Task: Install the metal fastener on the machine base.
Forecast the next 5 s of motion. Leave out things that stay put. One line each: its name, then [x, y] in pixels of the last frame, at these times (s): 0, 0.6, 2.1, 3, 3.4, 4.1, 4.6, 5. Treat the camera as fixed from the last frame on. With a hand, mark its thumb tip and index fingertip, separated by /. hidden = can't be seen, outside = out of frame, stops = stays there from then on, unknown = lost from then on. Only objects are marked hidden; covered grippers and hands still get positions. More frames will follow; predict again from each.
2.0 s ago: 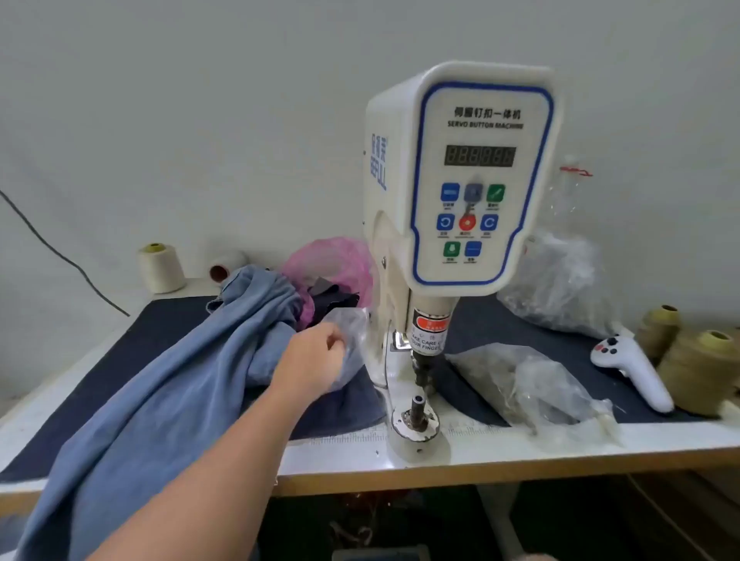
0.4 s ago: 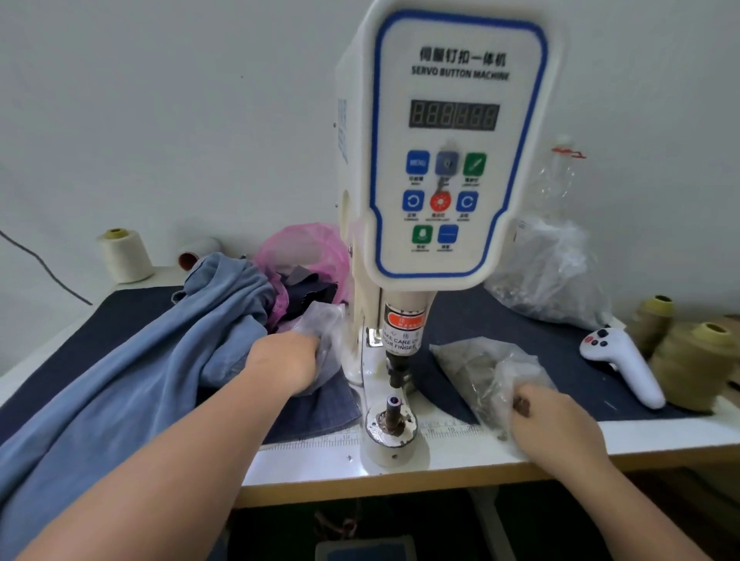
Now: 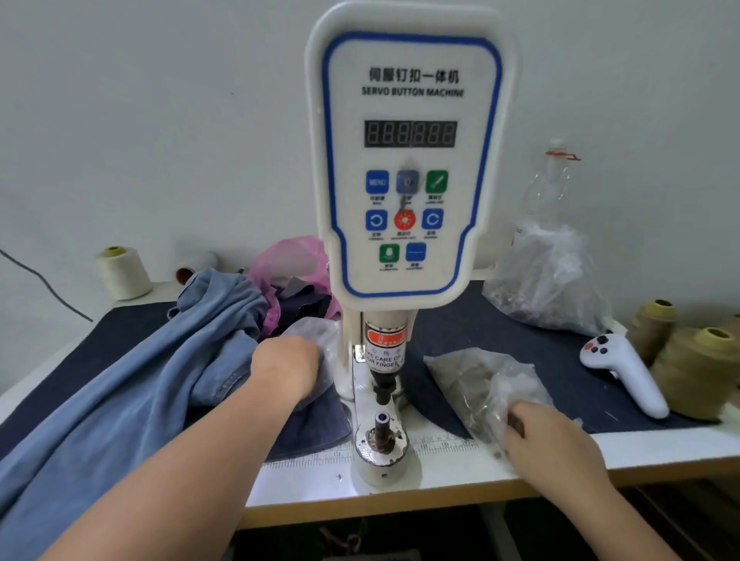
brass rivet cap: hidden hidden hidden hidden hidden [391, 417] [384, 405] [382, 402]
left hand: [281, 407]/[290, 398] [277, 405]/[280, 396] [349, 384]/[347, 401] [376, 411]/[379, 423] [359, 414]/[372, 413] [303, 418]/[309, 423] stops
right hand: [503, 414]/[506, 438] [507, 420]/[510, 429] [514, 433]/[508, 432] [514, 431]/[508, 432] [509, 427]/[504, 428] [391, 431]/[388, 419] [392, 425]/[379, 408] [390, 418]/[386, 395]

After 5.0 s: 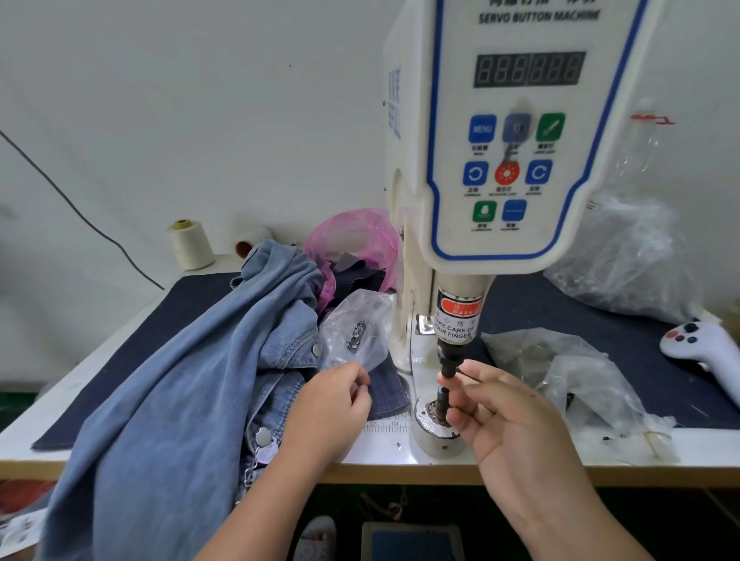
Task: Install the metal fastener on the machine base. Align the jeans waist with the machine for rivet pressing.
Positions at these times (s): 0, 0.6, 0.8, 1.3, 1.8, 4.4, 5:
light blue jeans: [202, 399] [202, 399] [202, 399] [202, 399] [202, 399] [315, 492] [312, 487]
left hand: [360, 385]/[366, 388] [360, 383]/[367, 389] [360, 383]/[366, 390] [360, 384]/[366, 389] [349, 345]/[358, 350] unknown
right hand: [456, 391]/[451, 368] [471, 402]/[466, 366] [469, 400]/[464, 364] [479, 396]/[460, 369] [473, 403]/[466, 380] [450, 544]/[424, 363] outside

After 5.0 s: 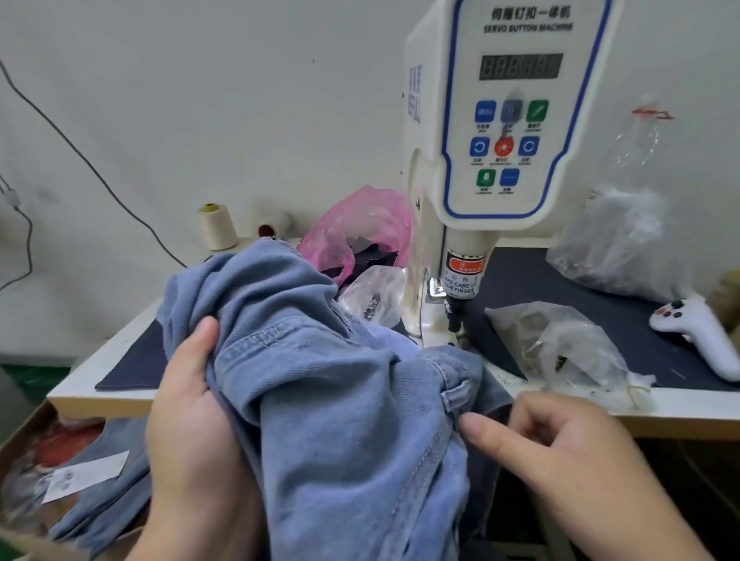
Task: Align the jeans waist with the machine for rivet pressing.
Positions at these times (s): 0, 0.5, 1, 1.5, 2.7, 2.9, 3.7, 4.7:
light blue jeans: [341, 405] [375, 382] [373, 410] [391, 405] [328, 439] [330, 438] [404, 453] [395, 458]
left hand: [223, 316]/[271, 290] [346, 334]/[364, 297] [312, 326]/[325, 306] [324, 455]/[355, 375] unknown
right hand: [455, 440]/[508, 461] [390, 420]/[423, 494] [433, 467]/[430, 440] [456, 460]/[452, 412] [389, 447]/[357, 397] [419, 454]/[383, 402] [432, 429]/[407, 336] [429, 513]/[425, 379]

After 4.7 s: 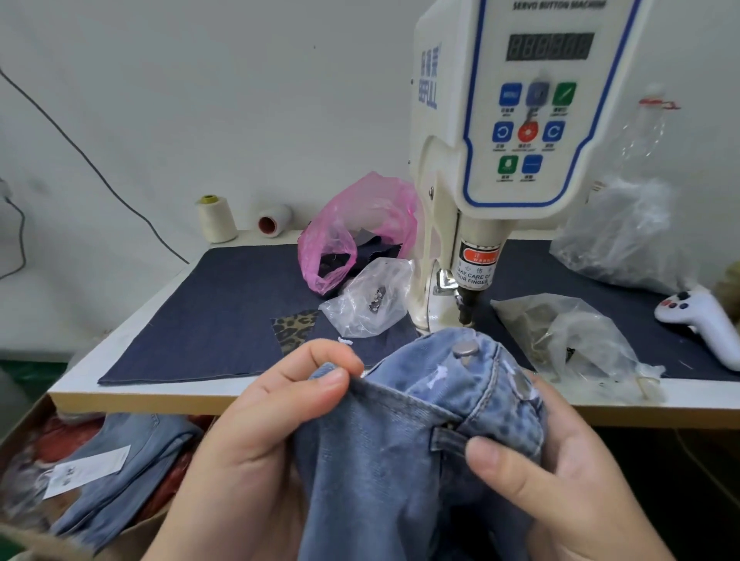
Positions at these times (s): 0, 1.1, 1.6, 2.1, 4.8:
light blue jeans: [416, 451] [368, 431] [403, 437] [434, 443] [426, 509]
left hand: [362, 429]/[360, 390] [293, 303]/[365, 274] unknown
right hand: [467, 509]/[449, 371] [415, 529]/[393, 450] unknown

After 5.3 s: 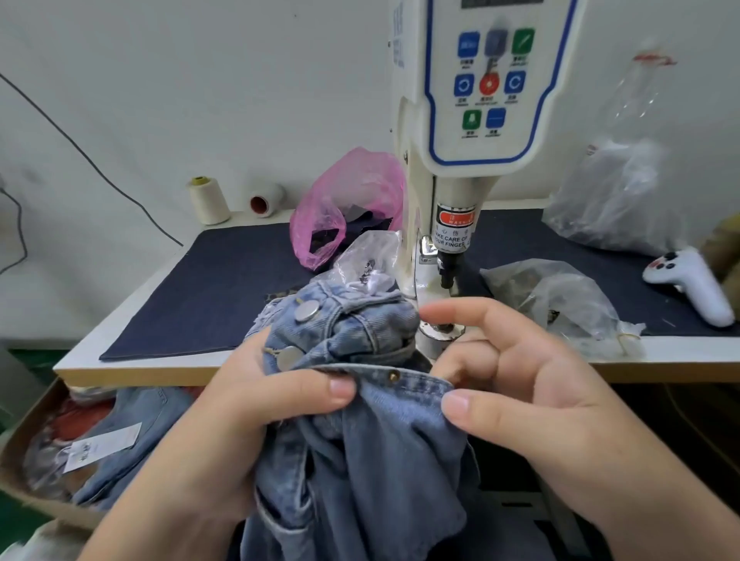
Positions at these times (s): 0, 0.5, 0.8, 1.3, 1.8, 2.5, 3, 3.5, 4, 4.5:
light blue jeans: [364, 428] [379, 437] [399, 443] [398, 445] [368, 430] [354, 437] [373, 457] [384, 451] [373, 443] [395, 445]
left hand: [351, 419]/[387, 338] [361, 418]/[414, 355] [430, 402]/[365, 331] [449, 413]/[446, 342] [344, 367]/[383, 348] [319, 375]/[351, 361] [422, 426]/[416, 348] [379, 414]/[419, 362] [353, 414]/[404, 365] [446, 454]/[388, 318]
right hand: [462, 414]/[425, 320] [474, 410]/[441, 329] [535, 426]/[487, 327] [407, 425]/[434, 363] [434, 422]/[431, 393] [359, 454]/[374, 401] [381, 455]/[432, 425] [475, 438]/[432, 405] [418, 426]/[385, 388] [372, 317]/[363, 330]

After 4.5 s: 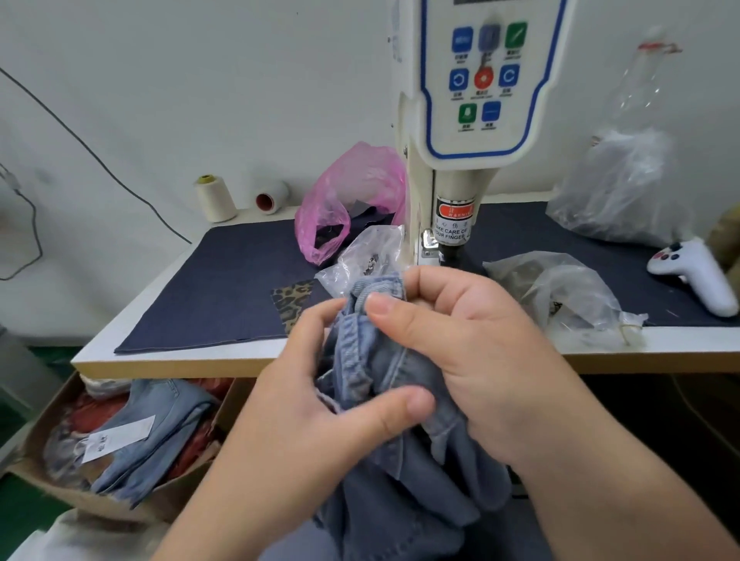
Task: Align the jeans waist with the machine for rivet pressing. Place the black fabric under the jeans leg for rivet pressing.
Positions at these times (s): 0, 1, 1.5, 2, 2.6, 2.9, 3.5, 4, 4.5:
light blue jeans: [399, 434] [402, 375] [333, 328] [271, 285] [269, 326] [289, 329] [277, 279] stops
black fabric scrap: hidden hidden hidden hidden [371, 217] [371, 217] [371, 217] [362, 224] [345, 235]
left hand: [440, 431]/[387, 307] [284, 305]/[325, 295] unknown
right hand: [370, 305]/[362, 318] [466, 214]/[456, 220] unknown

